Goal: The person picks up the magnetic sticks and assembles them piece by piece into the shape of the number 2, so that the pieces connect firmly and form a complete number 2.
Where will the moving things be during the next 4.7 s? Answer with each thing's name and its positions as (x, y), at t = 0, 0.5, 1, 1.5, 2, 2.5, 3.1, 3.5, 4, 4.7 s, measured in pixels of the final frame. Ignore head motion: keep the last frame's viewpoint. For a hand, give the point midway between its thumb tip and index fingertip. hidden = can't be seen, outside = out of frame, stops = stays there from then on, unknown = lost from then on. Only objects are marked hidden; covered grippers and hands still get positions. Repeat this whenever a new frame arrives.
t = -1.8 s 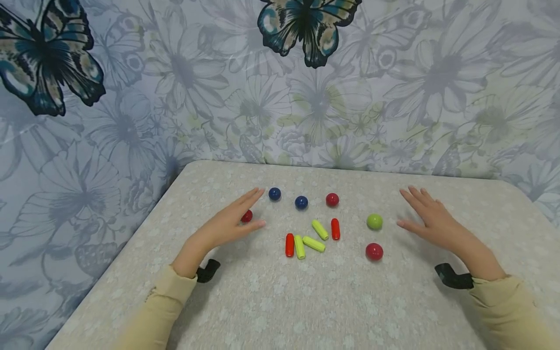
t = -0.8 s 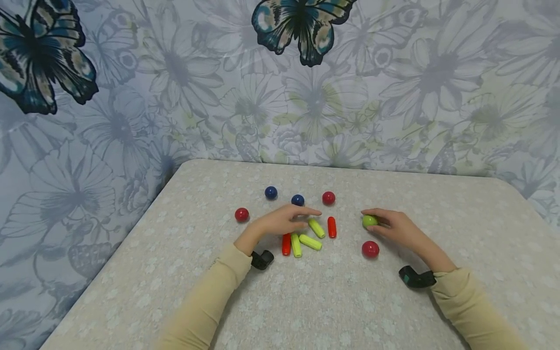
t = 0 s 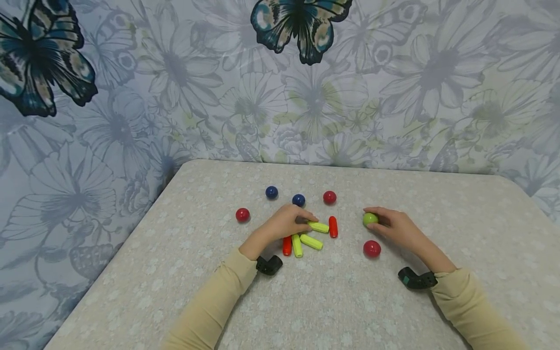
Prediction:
yellow-green magnetic stick: (318, 227) (317, 222) (326, 219) (329, 222) (337, 227) stops
green magnetic ball: (370, 220) (369, 219) (352, 218) (350, 223) (358, 230) stops
blue magnetic ball: (298, 200) (298, 200) (298, 200) (298, 200) (298, 200) (298, 200) (299, 201) (298, 202) (303, 206) (310, 225)
left hand: (307, 226) (307, 221) (313, 219) (318, 221) (321, 224) (296, 193) (295, 200) (295, 201) (298, 205) (308, 225)
right hand: (359, 218) (357, 218) (341, 216) (335, 221) (334, 229) stops

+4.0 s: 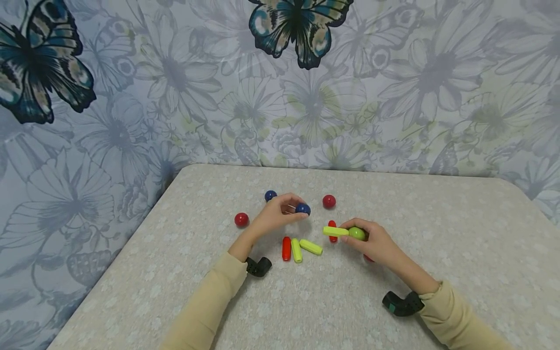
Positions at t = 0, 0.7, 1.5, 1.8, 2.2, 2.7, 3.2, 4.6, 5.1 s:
yellow-green magnetic stick: (336, 231) (336, 232) (329, 238) (327, 235) (318, 228) (298, 214) (296, 214) (299, 226) (299, 229)
green magnetic ball: (357, 234) (357, 235) (351, 239) (349, 238) (340, 230) (319, 212) (315, 212) (319, 227) (319, 231)
blue magnetic ball: (303, 210) (309, 230) (308, 236) (306, 233) (297, 227) (278, 215) (276, 216) (279, 223) (281, 225)
left hand: (298, 209) (307, 230) (320, 240) (318, 238) (308, 230) (290, 216) (286, 216) (289, 227) (291, 230)
right hand: (333, 234) (333, 234) (327, 240) (325, 238) (330, 230) (313, 242) (301, 246) (310, 237) (309, 236)

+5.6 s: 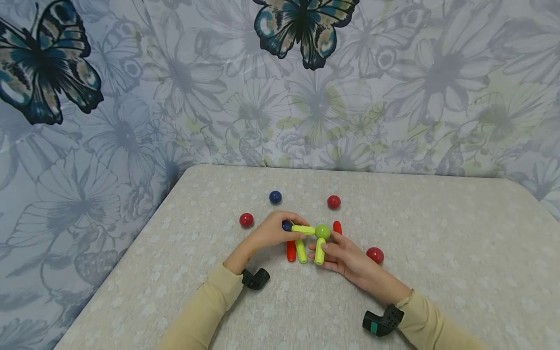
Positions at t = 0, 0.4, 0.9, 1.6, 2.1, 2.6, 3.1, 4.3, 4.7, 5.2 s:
red magnetic ball: (247, 220) (247, 220) (247, 220) (246, 220) (266, 230) (309, 271) (314, 270) stops
left hand: (299, 231) (299, 232) (294, 228) (243, 220) (264, 232) (303, 271) (309, 270) (285, 256) (282, 252) (275, 256)

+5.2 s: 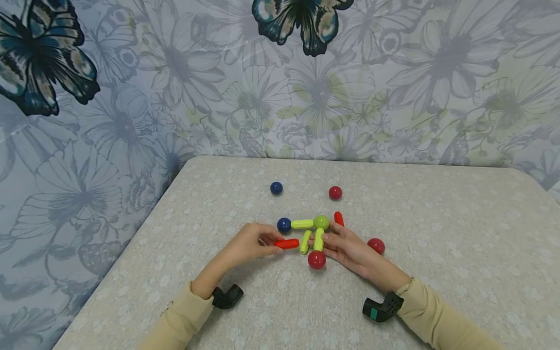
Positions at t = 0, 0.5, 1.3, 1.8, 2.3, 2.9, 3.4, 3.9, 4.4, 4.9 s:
red magnetic stick: (287, 244) (299, 258) (299, 252) stops
blue magnetic ball: (277, 188) (277, 188) (277, 188) (277, 188) (277, 188) (276, 187) (276, 188) (270, 199) (271, 245) (279, 251)
left hand: (276, 247) (287, 260) (288, 253) (288, 254) (270, 217) (274, 185) (275, 186) (267, 197) (272, 247) (281, 254)
right hand: (314, 229) (314, 229) (304, 238) (302, 244) (306, 241) stops

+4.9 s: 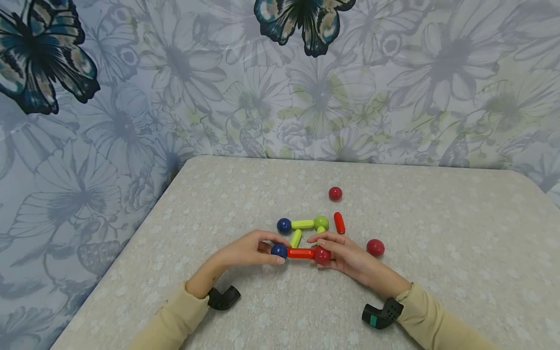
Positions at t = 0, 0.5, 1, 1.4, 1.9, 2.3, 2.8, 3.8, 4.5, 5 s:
yellow-green magnetic stick: (296, 239) (296, 239) (296, 239) (296, 239) (294, 243) (296, 243) (296, 231) (297, 285) (288, 296) (280, 289)
right hand: (307, 241) (304, 241) (320, 233) (329, 212) (286, 238) (285, 244) (286, 228) (287, 274) (279, 284) (271, 285)

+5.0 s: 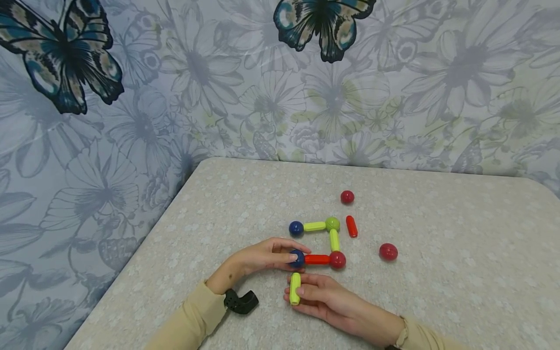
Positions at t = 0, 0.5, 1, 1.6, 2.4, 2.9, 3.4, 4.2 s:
yellow-green magnetic stick: (295, 289) (291, 288) (292, 281) (292, 283) (291, 281) (291, 281) (291, 279) (292, 277)
right hand: (285, 285) (281, 285) (282, 284) (279, 287) (275, 314) (307, 267) (361, 213) (378, 254)

